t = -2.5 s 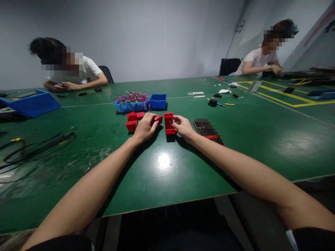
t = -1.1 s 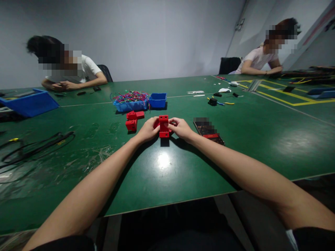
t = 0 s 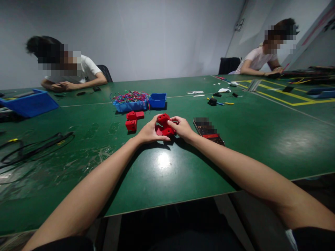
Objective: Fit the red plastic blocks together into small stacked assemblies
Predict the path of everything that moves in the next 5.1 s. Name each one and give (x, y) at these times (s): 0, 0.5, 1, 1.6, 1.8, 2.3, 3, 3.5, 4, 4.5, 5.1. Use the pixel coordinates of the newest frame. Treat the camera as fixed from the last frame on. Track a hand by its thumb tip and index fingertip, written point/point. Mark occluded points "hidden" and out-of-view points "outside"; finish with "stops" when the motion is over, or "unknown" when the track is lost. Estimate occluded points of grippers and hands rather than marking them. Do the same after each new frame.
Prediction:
small flat red plastic block: hidden (170, 127) (173, 125) (175, 122) (176, 121) (175, 121) (176, 121) (176, 120) (178, 116) (176, 119) (176, 122)
right hand: (166, 122)/(168, 122) (168, 119)/(167, 123) (169, 123)/(170, 124) (172, 116)/(175, 118) (168, 121)/(173, 120) (169, 122)/(173, 120) (172, 126)/(172, 119) (172, 126)/(173, 117) (169, 116)/(171, 118) (170, 121)/(175, 117) (172, 123)/(175, 115)

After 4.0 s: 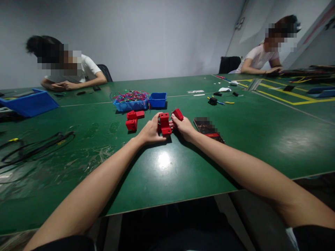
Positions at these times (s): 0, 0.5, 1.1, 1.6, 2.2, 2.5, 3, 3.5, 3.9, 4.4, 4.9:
right hand: (169, 115)/(172, 118) (170, 121)/(176, 116) (172, 122)/(176, 115) (177, 125)/(175, 118) (173, 123)/(176, 116) (174, 122)/(176, 116) (173, 122)/(177, 116) (170, 117)/(177, 116) (171, 118)/(178, 114) (170, 121)/(175, 118) (173, 116)/(178, 115)

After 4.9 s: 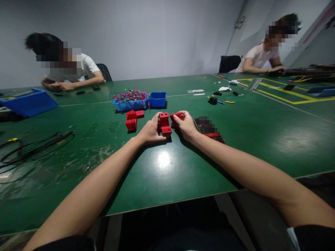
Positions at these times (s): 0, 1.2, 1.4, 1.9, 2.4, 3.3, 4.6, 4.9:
right hand: (173, 116)/(178, 114) (170, 118)/(175, 117) (171, 117)/(173, 116) (171, 115)/(174, 116) (171, 119)/(170, 114) (174, 119)/(174, 117) (174, 113)/(176, 115) (179, 110)/(175, 116)

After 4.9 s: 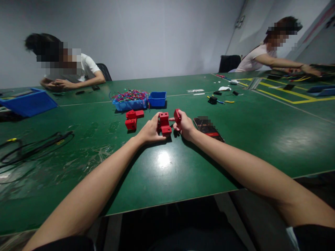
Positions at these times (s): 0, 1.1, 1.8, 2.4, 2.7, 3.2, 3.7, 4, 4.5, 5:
small flat red plastic block: (177, 116) (175, 117) (175, 118) (175, 116) (172, 115) (170, 118) (170, 120) stops
right hand: (178, 110)/(175, 116) (168, 119)/(174, 114) (169, 124)/(172, 113) (168, 121)/(171, 110) (164, 121)/(168, 110) (163, 124)/(164, 113) (163, 126)/(164, 108) stops

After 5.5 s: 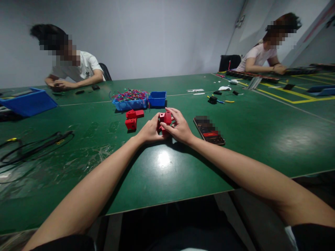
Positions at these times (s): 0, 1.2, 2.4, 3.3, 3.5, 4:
right hand: (161, 125)/(164, 109) (172, 113)/(172, 102) (169, 115)/(170, 114) (169, 113)/(169, 112) stops

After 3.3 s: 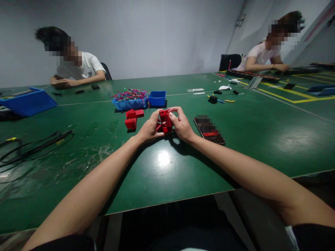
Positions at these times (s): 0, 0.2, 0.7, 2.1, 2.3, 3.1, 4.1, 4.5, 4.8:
right hand: (169, 113)/(169, 112) (170, 114)/(169, 112) (169, 114)/(168, 112) (166, 116)/(168, 109) (170, 113)/(168, 111) (172, 113)/(168, 114) (168, 123)/(164, 120) (170, 124)/(164, 120) (171, 124)/(167, 119)

